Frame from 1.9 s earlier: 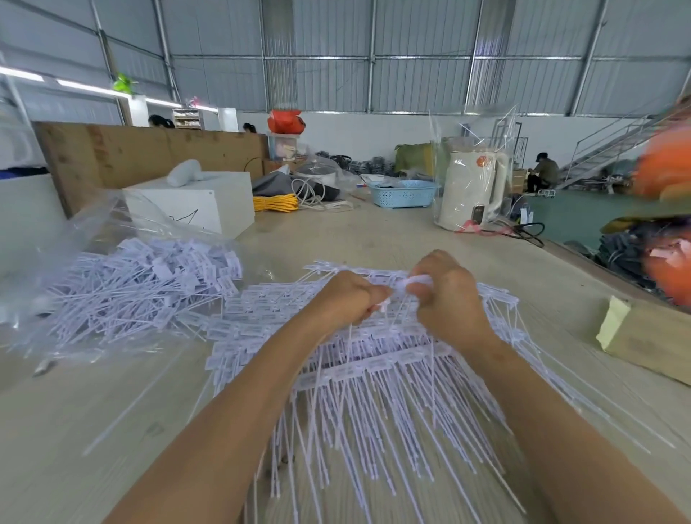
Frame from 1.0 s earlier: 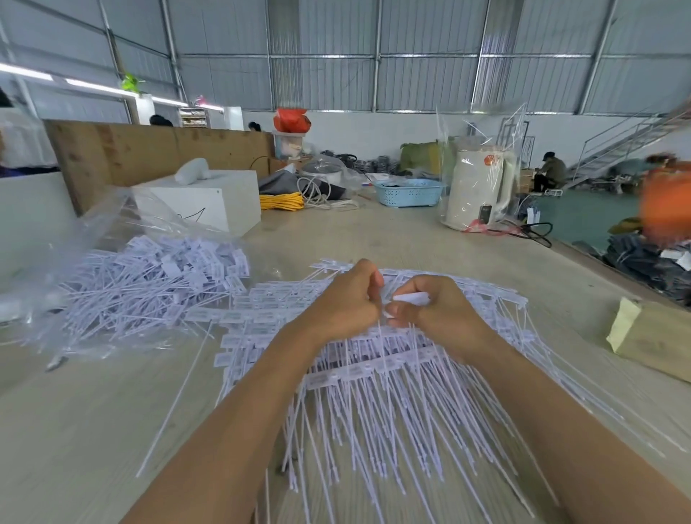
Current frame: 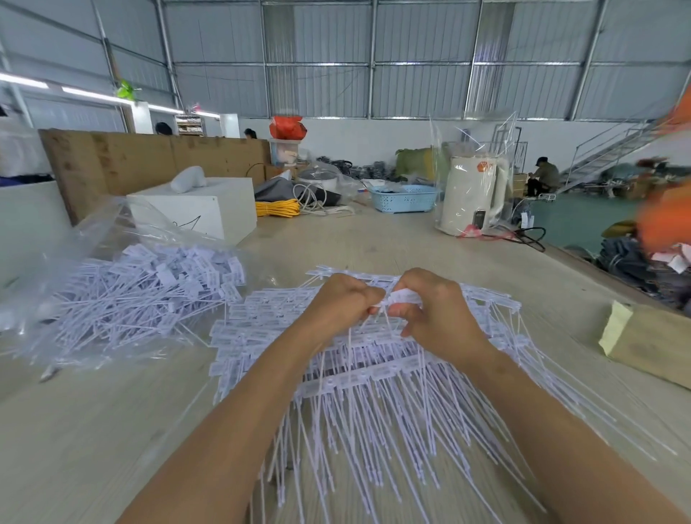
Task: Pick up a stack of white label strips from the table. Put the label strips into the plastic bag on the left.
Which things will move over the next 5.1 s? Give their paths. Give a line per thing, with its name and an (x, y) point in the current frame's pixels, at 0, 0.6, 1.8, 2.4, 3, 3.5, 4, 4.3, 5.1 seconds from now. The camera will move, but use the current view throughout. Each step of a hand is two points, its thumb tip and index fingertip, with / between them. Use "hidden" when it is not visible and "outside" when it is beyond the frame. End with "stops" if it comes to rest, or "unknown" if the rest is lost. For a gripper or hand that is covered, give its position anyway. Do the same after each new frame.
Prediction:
bunch of white label strips: (395, 305) (403, 308) (402, 307) (398, 302) (447, 282) (388, 263) (235, 278) (147, 286) (165, 269)
left hand: (383, 294)/(371, 318) (373, 294)/(380, 318) (385, 293)/(364, 316) (384, 295)/(361, 307) (391, 287)/(386, 300) (399, 272)/(405, 278) (214, 295)/(223, 307) (119, 295)/(112, 311) (161, 282)/(149, 264)
right hand: (392, 308)/(392, 301) (395, 310)/(398, 308) (396, 308)/(397, 299) (396, 304)/(395, 290) (430, 266)/(430, 258) (366, 241)/(372, 241) (234, 265)/(237, 256) (171, 283)/(185, 251) (211, 306)/(211, 300)

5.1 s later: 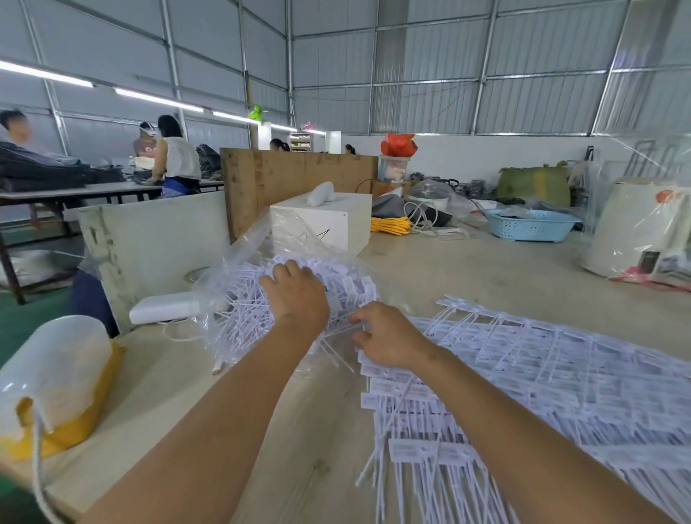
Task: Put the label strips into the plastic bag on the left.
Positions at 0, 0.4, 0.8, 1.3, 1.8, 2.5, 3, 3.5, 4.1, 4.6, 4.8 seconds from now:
bunch of white label strips: hidden (468, 366) (535, 393) (599, 372) (610, 391) (617, 381) (627, 399) (613, 383) (605, 384) (659, 388) (609, 392)
left hand: (309, 295)/(299, 276) (450, 360)/(457, 365) (520, 379)/(514, 381) (606, 358)/(586, 357) (596, 367)/(574, 397) (607, 357)/(596, 382) (580, 366)/(613, 377) (583, 356)/(568, 386) (587, 358)/(577, 384) (571, 356)/(570, 386) (561, 373)/(590, 365)
right hand: (356, 328)/(352, 321) (491, 352)/(482, 352) (606, 391)/(588, 388) (627, 377)/(605, 367) (617, 387)/(616, 389) (618, 376)/(619, 382) (624, 374)/(629, 377) (609, 367)/(610, 369) (611, 378)/(612, 387) (686, 358)/outside (609, 378)/(622, 375)

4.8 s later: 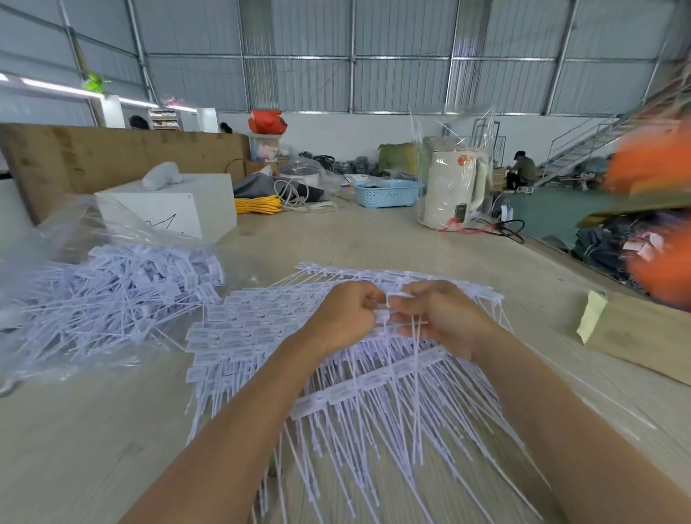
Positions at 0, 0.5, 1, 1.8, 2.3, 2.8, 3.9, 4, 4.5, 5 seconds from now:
bunch of white label strips: (391, 313) (393, 299) (387, 304) (390, 299) (391, 304) (390, 300) (388, 302) (388, 302) (444, 288) (407, 294)
left hand: (362, 307)/(385, 296) (363, 269)/(352, 297) (383, 290)/(357, 286) (380, 292)/(371, 298) (368, 277)/(369, 285) (375, 277)/(373, 297) (376, 286)/(365, 307) (373, 289)/(362, 306) (380, 283)/(372, 294) (370, 272)/(380, 278)
right hand: (387, 303)/(394, 298) (395, 289)/(395, 290) (391, 302)/(388, 300) (388, 294)/(389, 293) (404, 283)/(401, 285) (385, 291)/(389, 294) (383, 298)/(387, 299) (385, 296)/(388, 294) (436, 274)/(437, 273) (397, 279)/(396, 276)

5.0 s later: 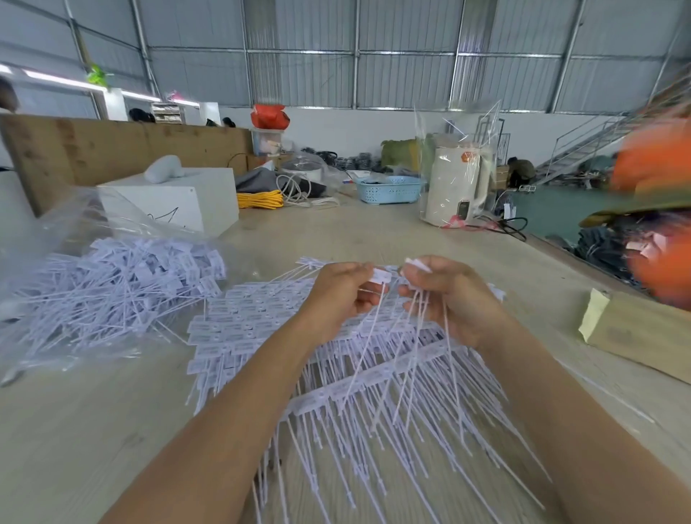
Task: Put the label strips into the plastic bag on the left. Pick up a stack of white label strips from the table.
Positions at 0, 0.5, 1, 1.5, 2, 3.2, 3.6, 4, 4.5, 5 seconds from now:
bunch of white label strips: (410, 290) (407, 298) (432, 287) (416, 260) (384, 262) (84, 252) (89, 258) hidden hidden hidden
left hand: (373, 268)/(383, 273) (387, 274)/(398, 272) (454, 332)/(450, 312) (421, 260)/(429, 283) (380, 275)/(392, 292) (74, 275)/(78, 266) (124, 280)/(116, 254) (318, 300)/(325, 290) (349, 272)/(329, 276) (329, 265)/(323, 257)
right hand: (400, 275)/(399, 272) (389, 279)/(395, 280) (423, 250)/(431, 259) (426, 238)/(419, 246) (381, 253)/(372, 254) (176, 306)/(176, 291) (175, 301)/(179, 301) (374, 289)/(372, 290) (460, 291)/(460, 295) (475, 294)/(487, 293)

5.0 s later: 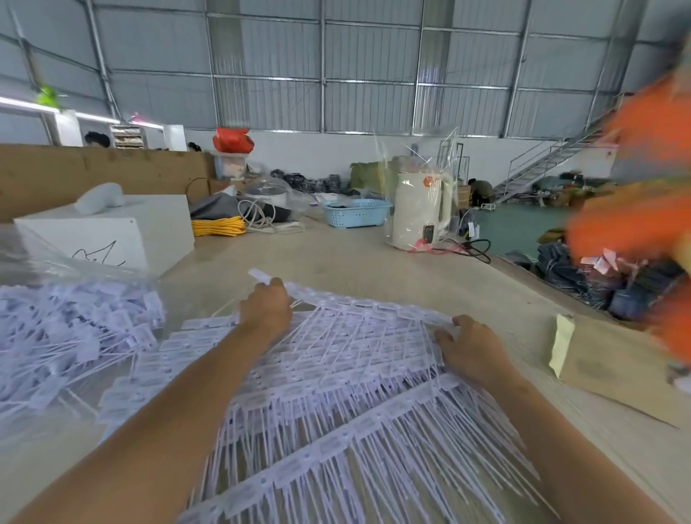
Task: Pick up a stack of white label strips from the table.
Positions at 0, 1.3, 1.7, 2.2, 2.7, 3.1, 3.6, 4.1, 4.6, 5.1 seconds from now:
row of white label strips: hidden (261, 322) (265, 339) (279, 351) (325, 347) (315, 348) (328, 354) (318, 358) (325, 362) (324, 360)
long row of white label strips: (356, 306) (319, 289) (326, 313) (335, 315) stops
left hand: (283, 303)/(278, 293) (188, 385)/(157, 391) (280, 319)/(275, 301) (296, 331)/(288, 328) (363, 342)/(357, 320) (318, 316)/(270, 359) (335, 323)/(317, 337) (347, 313)/(329, 359) (348, 324)/(327, 362) (348, 318)/(325, 368)
right hand: (440, 329)/(453, 326) (437, 327)/(408, 300) (411, 342)/(394, 318) (341, 361)/(322, 341) (349, 317)/(354, 355) (361, 319)/(374, 354) (380, 314)/(395, 353) (354, 330)/(374, 368) (345, 342)/(358, 355) (422, 280)/(420, 308)

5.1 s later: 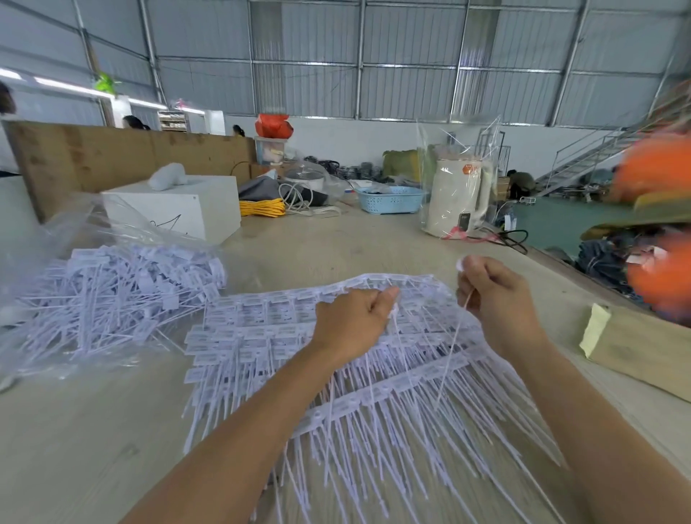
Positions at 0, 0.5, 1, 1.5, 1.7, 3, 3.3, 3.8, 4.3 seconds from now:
row of white label strips: (373, 322) (382, 318) (382, 320) (385, 315) (386, 314) (393, 308) (389, 314) (383, 311) (389, 316)
left hand: (396, 286)/(375, 327) (382, 307)/(394, 304) (390, 303)/(380, 319) (385, 293)/(366, 318) (385, 293)/(367, 316) (384, 299)/(366, 316) (381, 293)/(352, 320) (378, 289)/(349, 310) (371, 308)/(374, 314)
right hand: (466, 257)/(463, 282) (392, 293)/(392, 311) (392, 310)/(389, 311) (394, 302)/(395, 306) (392, 301)/(394, 307) (394, 295)/(397, 290) (388, 310)/(386, 315) (444, 289)/(436, 287) (383, 302)/(386, 308)

